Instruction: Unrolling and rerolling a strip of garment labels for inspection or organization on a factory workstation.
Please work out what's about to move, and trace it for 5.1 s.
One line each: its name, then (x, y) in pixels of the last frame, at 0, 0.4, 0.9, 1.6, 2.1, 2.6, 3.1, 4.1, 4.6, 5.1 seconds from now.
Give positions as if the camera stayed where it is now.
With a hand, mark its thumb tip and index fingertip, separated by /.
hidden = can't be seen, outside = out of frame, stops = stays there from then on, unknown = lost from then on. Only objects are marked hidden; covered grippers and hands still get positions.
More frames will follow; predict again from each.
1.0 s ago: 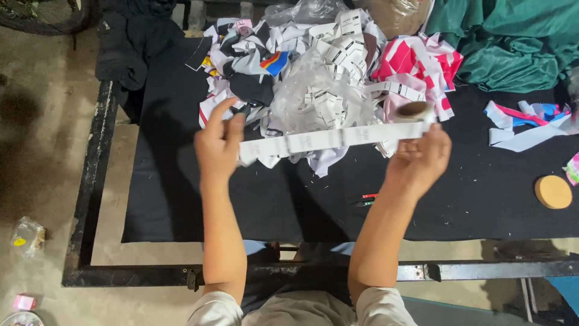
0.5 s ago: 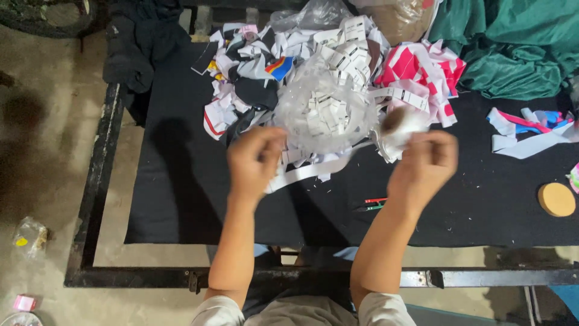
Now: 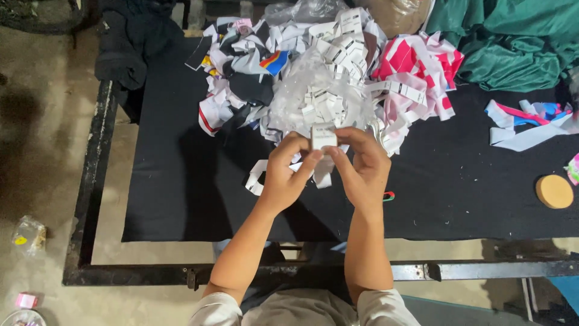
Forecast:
roll of white garment labels: (324, 138) (318, 137) (286, 123) (267, 125) (321, 154) (320, 154) (317, 142) (306, 165) (312, 149) (323, 169)
left hand: (320, 152)/(318, 158) (316, 152)/(315, 152) (295, 142)/(286, 147) (250, 139)/(258, 115) (298, 148)/(311, 146) (311, 131)/(325, 142) (302, 132)/(316, 135) (301, 142)/(319, 146) (298, 134)/(316, 136) (314, 154)/(335, 154)
right hand: (331, 146)/(338, 134) (323, 154)/(333, 134) (320, 167)/(316, 162) (355, 140)/(342, 123) (350, 129)/(336, 121) (346, 127)/(332, 133) (346, 141)/(339, 140) (323, 143)/(315, 142) (353, 152)/(348, 149) (350, 144)/(339, 143)

